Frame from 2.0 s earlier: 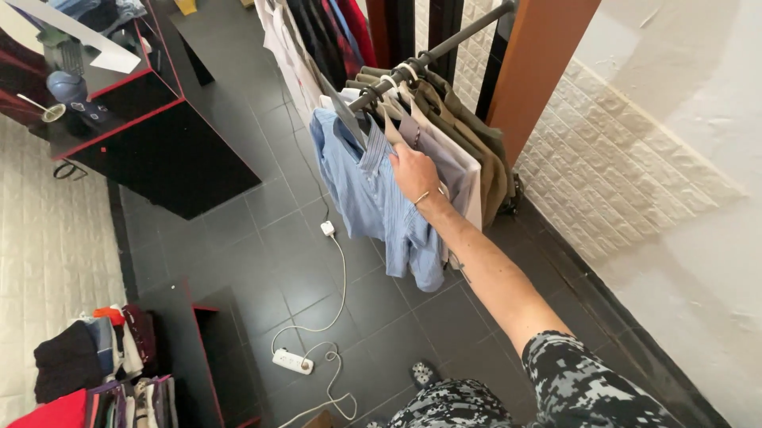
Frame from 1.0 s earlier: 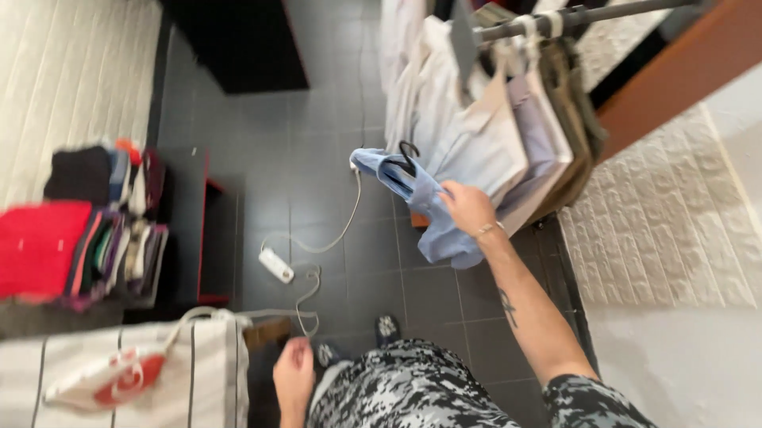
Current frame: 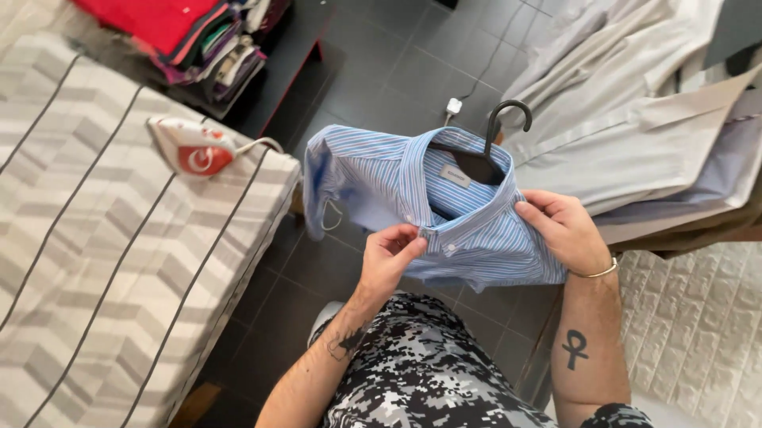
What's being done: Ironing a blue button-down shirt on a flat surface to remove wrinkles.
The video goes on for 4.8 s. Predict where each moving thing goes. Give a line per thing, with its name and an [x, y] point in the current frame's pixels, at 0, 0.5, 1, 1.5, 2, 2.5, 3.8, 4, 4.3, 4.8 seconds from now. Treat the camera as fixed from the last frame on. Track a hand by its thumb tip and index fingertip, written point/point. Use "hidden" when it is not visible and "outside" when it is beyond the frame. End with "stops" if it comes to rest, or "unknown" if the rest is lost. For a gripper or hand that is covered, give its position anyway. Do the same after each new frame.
blue striped button-down shirt: [435, 226] [319, 355] outside outside [121, 355] [132, 346] [123, 351] [126, 350] [122, 353] [114, 357]
black plastic hanger: [481, 164] [316, 299] outside outside [27, 330] stops
left hand: [430, 240]/[426, 235] [262, 385]/[266, 380] outside outside outside [110, 350]/[107, 348] [89, 346]/[92, 345] [83, 347]/[85, 343] [53, 349]/[68, 346] [42, 345]/[61, 353]
right hand: [516, 201]/[502, 197] [381, 319]/[375, 306] [228, 411]/[213, 395] outside [84, 291]/[74, 290] [111, 330]/[109, 328] [85, 347]/[95, 338] [93, 338]/[104, 330] [91, 334]/[103, 330] [82, 338]/[95, 336]

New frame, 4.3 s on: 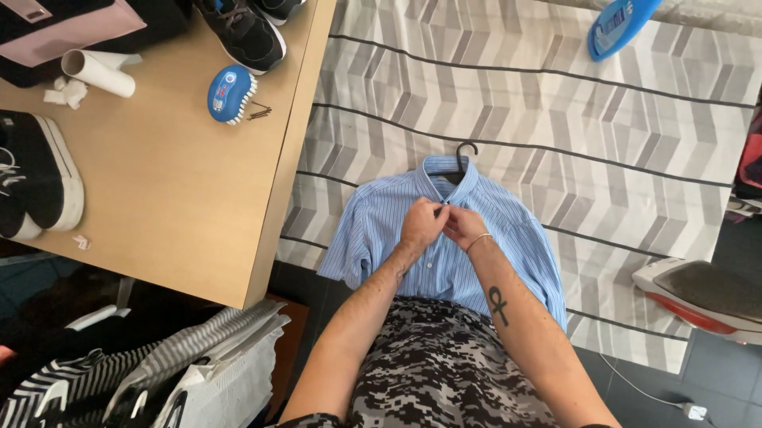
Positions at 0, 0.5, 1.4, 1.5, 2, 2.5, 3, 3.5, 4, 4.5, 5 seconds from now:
black plastic hanger: [455, 175] [455, 175] [455, 175] [455, 175] [455, 175] [455, 175] [455, 175] [455, 175] [455, 175] [455, 175] [457, 203]
left hand: [448, 207]/[444, 208] [450, 198]/[439, 206] [444, 209]/[439, 209] [442, 210]/[438, 209] [439, 211]/[437, 208] [439, 214]/[441, 213] [444, 219]/[444, 212] [440, 224]/[440, 222] [445, 232]/[442, 229] [417, 196]/[401, 175] [400, 208]/[404, 194]
right hand: [444, 203]/[444, 206] [442, 200]/[441, 206] [441, 210]/[451, 206] [441, 212]/[451, 207] [438, 215]/[446, 207] [439, 213]/[446, 209] [445, 207]/[451, 208] [456, 200]/[460, 202] [473, 211]/[479, 205] [476, 224]/[475, 218] [414, 204]/[414, 203]

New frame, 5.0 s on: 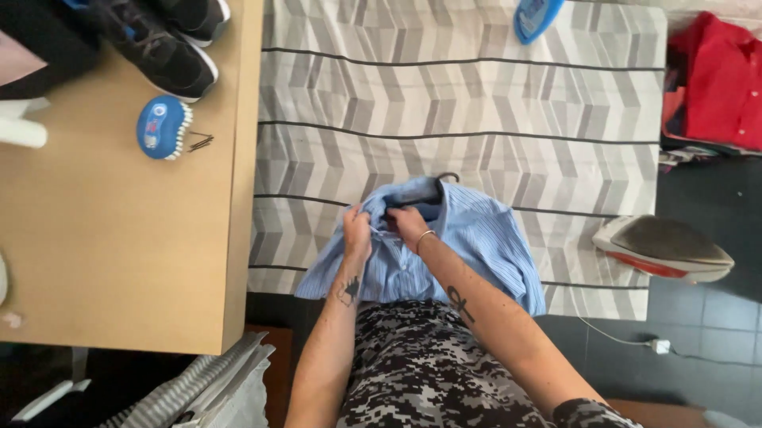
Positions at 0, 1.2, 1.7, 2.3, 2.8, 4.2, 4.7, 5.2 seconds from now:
black plastic hanger: [426, 202] [360, 212] [527, 259] outside outside hidden hidden hidden
left hand: [372, 217]/[373, 202] [358, 193]/[361, 185] [404, 318]/[422, 301] outside outside unknown
right hand: [384, 210]/[383, 209] [348, 211]/[346, 235] [444, 269]/[425, 279] outside outside unknown

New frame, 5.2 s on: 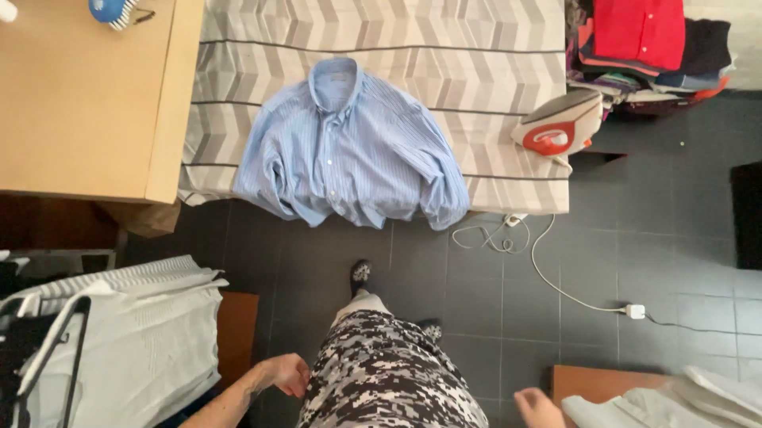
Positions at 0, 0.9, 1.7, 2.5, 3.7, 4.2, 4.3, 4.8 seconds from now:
blue striped button-down shirt: [345, 155] [345, 155] [351, 138] [341, 64] [352, 86] stops
blue spray bottle: outside outside outside outside outside [229, 28] [191, 52] [61, 67]
left hand: [302, 379]/[306, 379] [241, 173]/[238, 173] [270, 134]/[258, 130] outside [280, 31]/[281, 19] [235, 27]/[220, 25] [201, 38]/[183, 46] [69, 43]/[42, 48]
right hand: [521, 377]/[522, 380] [456, 159]/[466, 161] [439, 142]/[450, 141] outside outside outside outside [404, 159]/[407, 161]

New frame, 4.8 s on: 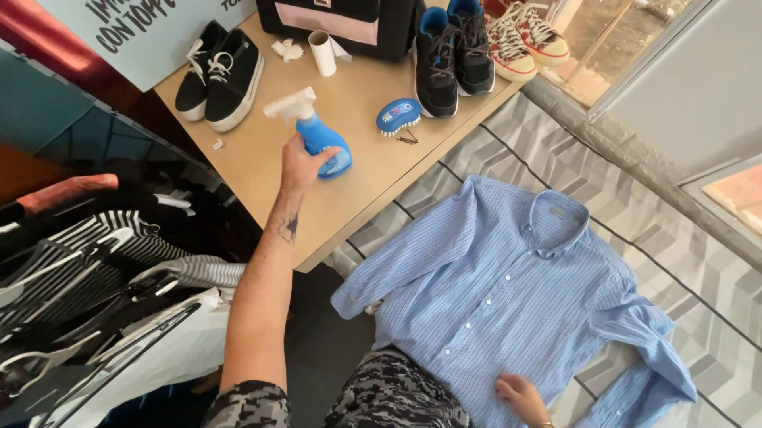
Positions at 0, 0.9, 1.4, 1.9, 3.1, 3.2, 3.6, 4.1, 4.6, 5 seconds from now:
blue striped button-down shirt: [506, 303] [506, 303] [506, 303] [474, 307] [500, 265] [504, 262] [486, 276] stops
grey patterned cloth cover: [607, 238] [607, 238] [607, 238] [607, 238] [607, 238] [607, 238] [607, 238] [601, 384] [606, 409] [633, 403]
left hand: [338, 148]/[320, 135] [285, 192]/[280, 180] [452, 245]/[458, 239] [474, 189]/[465, 170] [562, 110]/[583, 80] [560, 136]/[575, 102] [440, 295]/[440, 258] [394, 305]/[394, 278] [359, 312]/[361, 320] [333, 294]/[331, 287]
right hand: [497, 380]/[497, 379] [500, 375]/[495, 378] [581, 343]/[583, 337] [635, 322]/[662, 316] unknown

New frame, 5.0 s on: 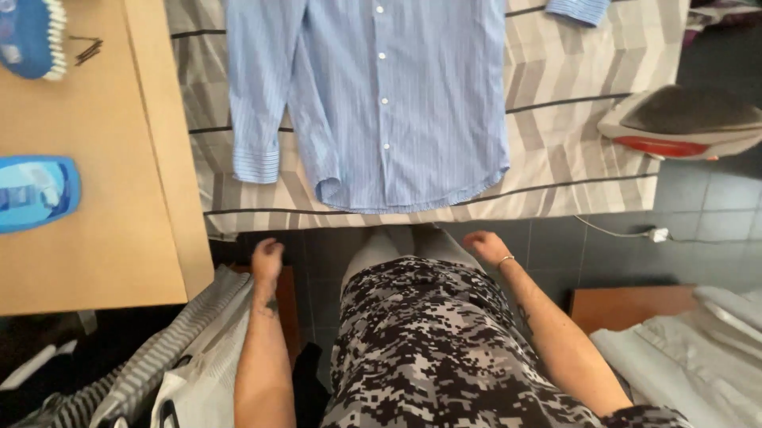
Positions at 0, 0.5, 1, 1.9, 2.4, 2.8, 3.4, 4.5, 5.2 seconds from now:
blue striped button-down shirt: [387, 83] [387, 83] [387, 83] [376, 43] [387, 46] [360, 14] [378, 4] outside [379, 26]
left hand: [280, 247]/[274, 242] [230, 231]/[239, 232] [282, 201]/[274, 204] [256, 176]/[264, 185] [194, 118]/[193, 121] [279, 40]/[261, 20] outside [508, 112]/[512, 99] [484, 174]/[480, 154]
right hand: [475, 246]/[465, 240] [582, 219]/[580, 214] [523, 183]/[523, 181] [481, 173]/[484, 177] [495, 175]/[495, 182] [505, 87]/[511, 87] outside outside outside/[508, 5]

